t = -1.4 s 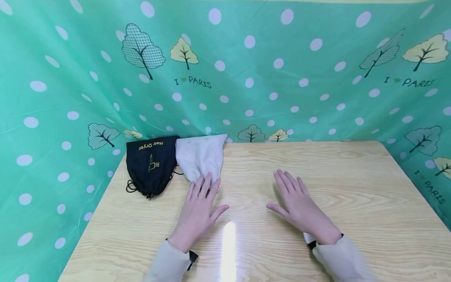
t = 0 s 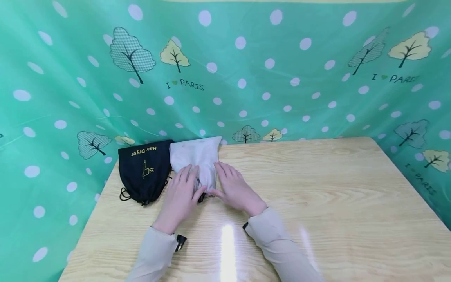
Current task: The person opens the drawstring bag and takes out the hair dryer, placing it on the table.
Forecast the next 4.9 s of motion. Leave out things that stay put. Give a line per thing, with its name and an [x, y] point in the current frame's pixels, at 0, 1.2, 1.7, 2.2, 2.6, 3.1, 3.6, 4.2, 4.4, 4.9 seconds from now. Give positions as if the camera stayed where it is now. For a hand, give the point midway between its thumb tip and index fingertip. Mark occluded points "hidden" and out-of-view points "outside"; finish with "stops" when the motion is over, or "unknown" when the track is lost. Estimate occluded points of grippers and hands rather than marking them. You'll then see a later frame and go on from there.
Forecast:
light gray drawstring bag: [196, 159] [197, 160] [201, 160] [205, 160] [209, 161] [218, 161] [220, 160] [233, 159] [236, 159] [238, 160]
left hand: [198, 178] [198, 178] [206, 181] [211, 181] [215, 182] [224, 181] [227, 180] [241, 179] [244, 179] [246, 180]
right hand: [209, 177] [200, 180] [206, 181] [211, 182] [216, 182] [225, 181] [229, 181] [243, 180] [245, 180] [247, 180]

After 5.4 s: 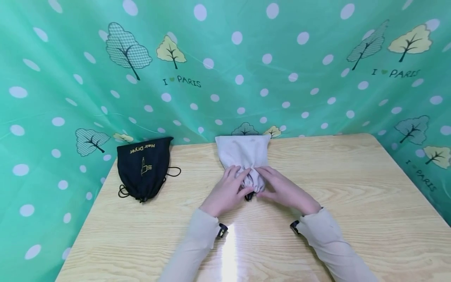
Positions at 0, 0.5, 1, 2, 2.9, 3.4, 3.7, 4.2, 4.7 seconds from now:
left hand: [249, 178] [245, 186] [247, 184] [244, 184] [240, 185] [238, 186] [238, 187] [235, 187] [232, 188]

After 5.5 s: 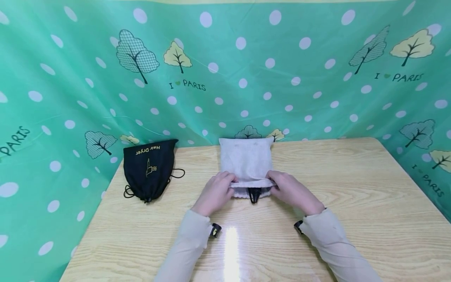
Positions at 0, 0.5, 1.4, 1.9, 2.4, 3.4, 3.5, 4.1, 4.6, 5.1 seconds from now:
left hand: [233, 186] [231, 187] [231, 188] [236, 190] [239, 193] [235, 192] [236, 192] [243, 197] [247, 199] [245, 193]
right hand: [268, 187] [271, 188] [276, 185] [276, 179] [261, 182] [257, 180] [257, 180] [261, 177] [263, 176] [262, 173]

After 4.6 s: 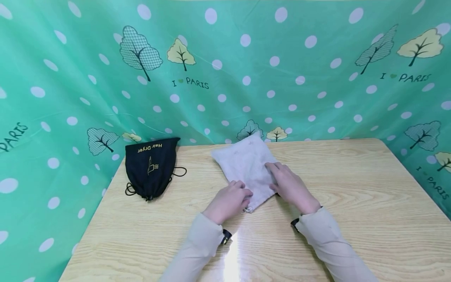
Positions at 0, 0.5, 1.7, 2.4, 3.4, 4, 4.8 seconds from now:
left hand: [249, 199] [247, 193] [245, 198] [250, 200] [232, 167] [222, 163] [216, 163]
right hand: [266, 176] [265, 173] [265, 169] [263, 165] [287, 167] [283, 177] [282, 177]

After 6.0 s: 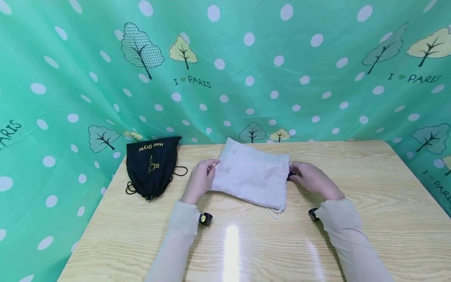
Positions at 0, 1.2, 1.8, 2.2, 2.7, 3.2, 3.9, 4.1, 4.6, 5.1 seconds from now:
right hand: [289, 176] [289, 169] [298, 170] [299, 168] [294, 168] [303, 169] [301, 167] [303, 168] [311, 169] [295, 168]

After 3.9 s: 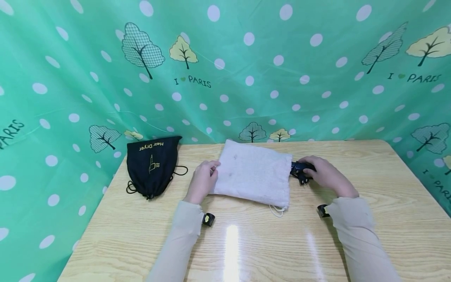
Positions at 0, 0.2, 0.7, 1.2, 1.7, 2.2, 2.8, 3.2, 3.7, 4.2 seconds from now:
dark hair dryer with wrapped cord: [297, 171] [296, 171] [297, 172] [294, 170] [293, 170] [295, 173] [299, 175] [301, 175] [312, 174] [312, 175]
left hand: [215, 167] [214, 169] [214, 170] [217, 169] [216, 174] [216, 174] [217, 175] [217, 177] [213, 176] [218, 169]
right hand: [300, 166] [303, 168] [310, 168] [295, 168] [296, 167] [302, 168] [308, 170] [310, 171] [327, 172] [329, 170]

